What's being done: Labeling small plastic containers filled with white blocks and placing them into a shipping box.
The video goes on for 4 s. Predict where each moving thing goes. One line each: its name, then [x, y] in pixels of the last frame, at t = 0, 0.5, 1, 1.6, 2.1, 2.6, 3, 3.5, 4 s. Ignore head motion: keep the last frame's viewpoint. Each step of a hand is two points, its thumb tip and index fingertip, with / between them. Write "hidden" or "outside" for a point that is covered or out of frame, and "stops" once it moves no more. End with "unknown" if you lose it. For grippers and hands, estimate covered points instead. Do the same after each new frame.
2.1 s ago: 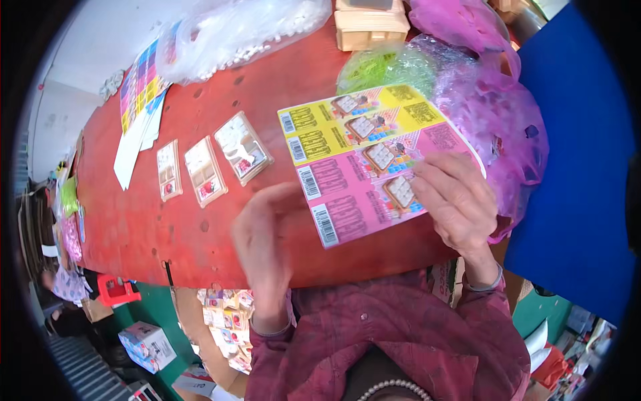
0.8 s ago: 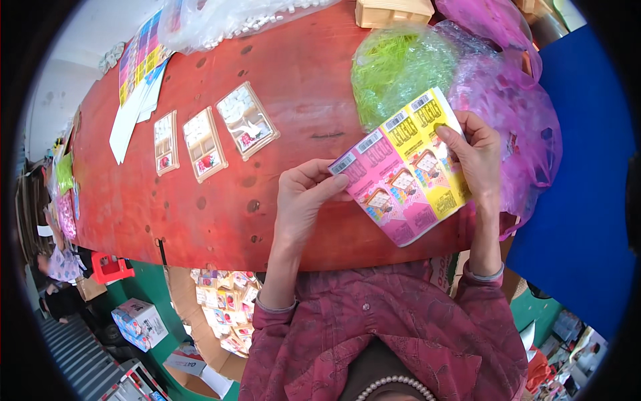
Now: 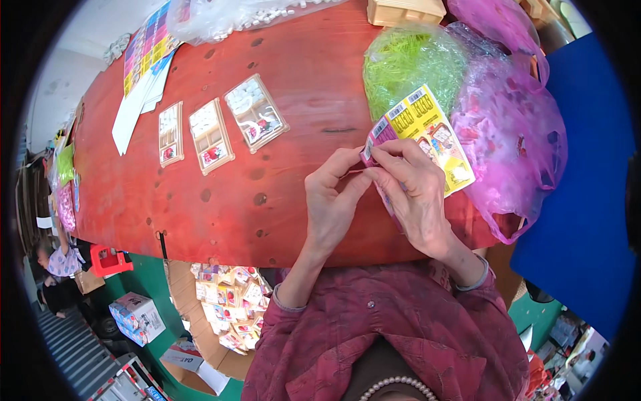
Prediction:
stack of pink and yellow label sheets: [426, 145] [428, 144] [432, 143] [427, 143] [404, 99] [357, 120] stops
plastic container of white blocks: [255, 112] [255, 112] [255, 112] [255, 112] [255, 112] [253, 107] [261, 183] [300, 207] [300, 207]
pink label strip: hidden hidden [401, 204] [394, 185] [554, 169] [499, 161] [473, 172] [331, 218] [307, 228]
pink label strip: [383, 134] [387, 137] [389, 140] [387, 131] [402, 106] [348, 128] stops
left hand: [370, 174]/[371, 150] [381, 182]/[380, 161] [388, 182]/[385, 160] [359, 152]/[371, 158] [355, 120]/[365, 133] [272, 107]/[252, 91] [284, 195]/[264, 171] [356, 251]/[322, 211] [288, 232]/[290, 220]
right hand: [377, 169]/[375, 150] [385, 169]/[383, 156] [390, 166]/[390, 161] [399, 150]/[393, 152] [582, 194]/[580, 179] [544, 170]/[535, 151] [518, 158]/[508, 158] [340, 219]/[335, 214] [339, 228]/[334, 209]

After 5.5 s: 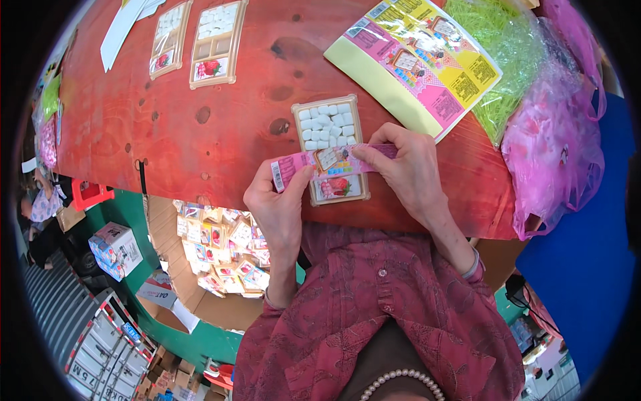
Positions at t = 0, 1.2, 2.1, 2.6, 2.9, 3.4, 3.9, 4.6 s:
plastic container of white blocks: [330, 146] [278, 198] [379, 262] [392, 257] [405, 250] [403, 239] [404, 221] [397, 235]
pink label strip: [334, 160] [296, 221] [357, 235] [376, 232] [393, 235] [393, 224] [394, 204] [380, 224]
left hand: [308, 166]/[299, 160] [291, 234]/[266, 203] [328, 270]/[333, 245] [353, 273]/[355, 247] [350, 277]/[360, 256] [356, 293]/[364, 271] [366, 258]/[364, 246] [365, 252]/[361, 239]
right hand: [361, 151]/[372, 151] [330, 208]/[349, 185] [358, 237]/[352, 226] [374, 251]/[368, 242] [394, 246]/[391, 231] [403, 233]/[396, 223] [415, 215]/[395, 208] [381, 235]/[389, 218]

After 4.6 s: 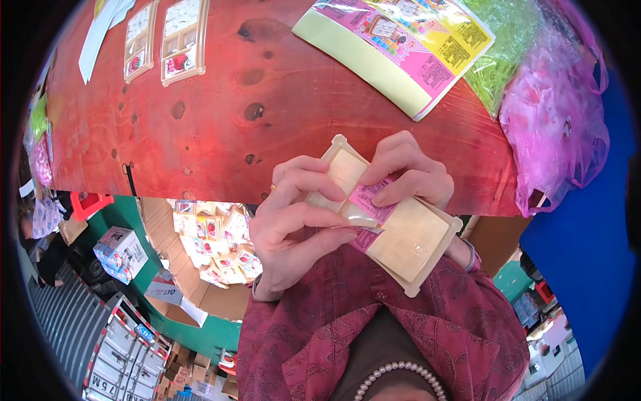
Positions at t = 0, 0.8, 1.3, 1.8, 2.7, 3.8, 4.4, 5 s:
plastic container of white blocks: [383, 221] [370, 210] [370, 206] [364, 209] [363, 201] [363, 198] stops
pink label strip: [367, 209] [359, 210] [356, 209] [346, 205] [348, 198] [348, 197] [350, 195] [351, 190]
left hand: [352, 240]/[346, 226] [350, 207]/[345, 195] [350, 203]/[348, 183] [339, 185]/[335, 171] [332, 198]/[322, 188] [333, 193]/[326, 189] [332, 188]/[325, 186] [336, 181]/[326, 176]
right hand: [368, 221]/[375, 201] [361, 215]/[372, 198] [358, 209]/[369, 196] [349, 208]/[360, 195] [353, 203]/[365, 191] stops

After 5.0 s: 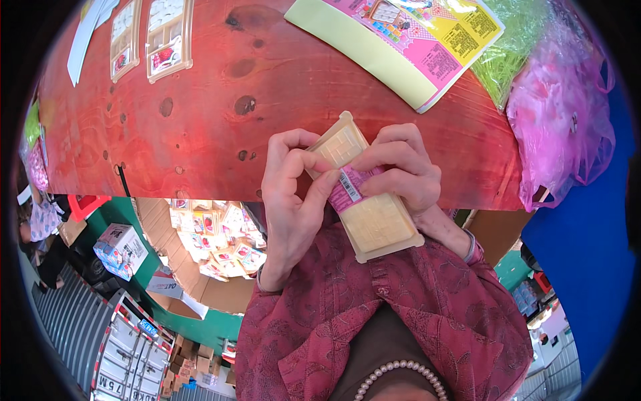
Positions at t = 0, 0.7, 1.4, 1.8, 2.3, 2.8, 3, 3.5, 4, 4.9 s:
stack of pink and yellow label sheets: [401, 30] [401, 30] [401, 30] [401, 30] [401, 30] [401, 30] [401, 30] outside [402, 13] [464, 27]
plastic container of white blocks: [365, 190] [369, 191] [389, 192] [259, 203] [202, 258] hidden hidden hidden hidden hidden
pink label strip: [389, 17] [389, 17] [389, 17] [389, 17] [389, 17] [389, 17] [389, 17] [375, 18] [381, 32] [366, 68]
left hand: [335, 176]/[324, 171] [368, 195]/[330, 152] [350, 209]/[348, 169] [268, 219]/[260, 207] [205, 263]/[201, 252] [221, 223]/[210, 223] [196, 204]/[186, 198] [295, 9]/outside [299, 17]/[304, 8] [336, 108]/[347, 92]
right hand: [354, 197]/[366, 185] [350, 195]/[372, 182] [367, 182]/[374, 172] [354, 187]/[340, 153] [467, 91]/[468, 71] [452, 83]/[451, 66] [459, 79]/[470, 55] [398, 97]/[410, 65] [409, 111]/[414, 89] [369, 106]/[363, 77]

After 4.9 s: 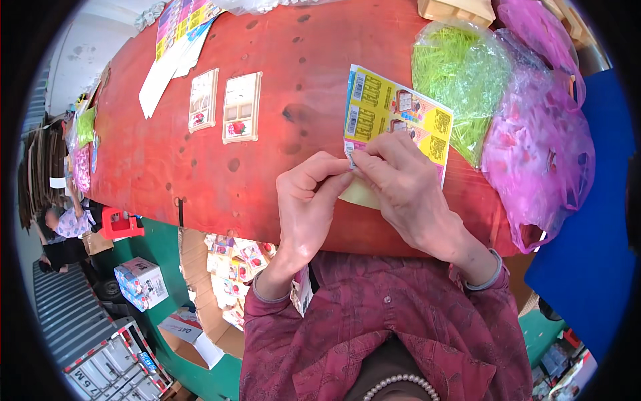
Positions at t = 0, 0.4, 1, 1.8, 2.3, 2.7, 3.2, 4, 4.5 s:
stack of pink and yellow label sheets: [399, 122] [405, 127] [408, 123] [412, 120] [418, 127] [419, 133] [418, 134] [416, 134] [386, 149]
pink label strip: [356, 152] [364, 155] [380, 158] [381, 150] [383, 154] [380, 153] [380, 157] [377, 154] [572, 150]
left hand: [348, 177]/[355, 167] [360, 175]/[364, 168] [370, 168]/[376, 162] [371, 162]/[376, 155] [376, 164]/[379, 158] [375, 167]/[378, 162] [375, 169]/[377, 161] [365, 165]/[368, 158] [325, 131]/[327, 124]
right hand: [367, 175]/[361, 158] [376, 174]/[373, 159] [385, 162]/[384, 150] [388, 165]/[385, 147] [390, 165]/[387, 150] [390, 170]/[385, 155] [388, 168]/[388, 159] [386, 159]/[387, 153] [595, 177]/[589, 153]

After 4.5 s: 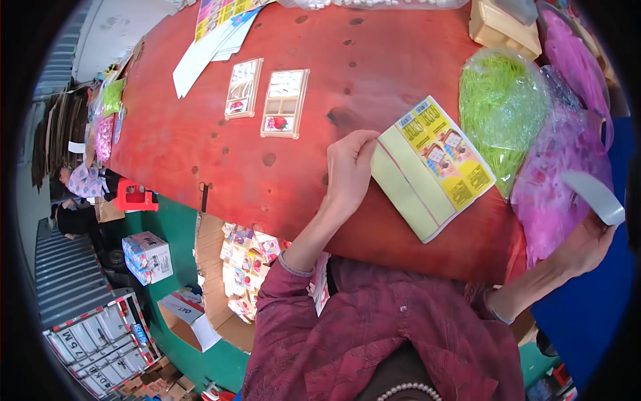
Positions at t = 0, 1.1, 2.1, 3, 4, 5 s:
stack of pink and yellow label sheets: [431, 168] [417, 166] [417, 166] [503, 110] [462, 139] [462, 139]
plastic container of white blocks: [243, 88] [261, 109] [283, 152] stops
pink label strip: [595, 195] [485, 184] [367, 206] [347, 212] [364, 208] [361, 192]
left hand: [370, 139]/[373, 132] [291, 104]/[263, 86] [352, 199]/[378, 188] [279, 196]/[312, 178] [330, 194]/[329, 178] [337, 189]/[321, 174]
right hand: [611, 224]/[609, 200] [520, 176]/[509, 174] [389, 224]/[390, 214] [544, 152]/[565, 139] [390, 207]/[391, 198] [386, 187]/[394, 184]

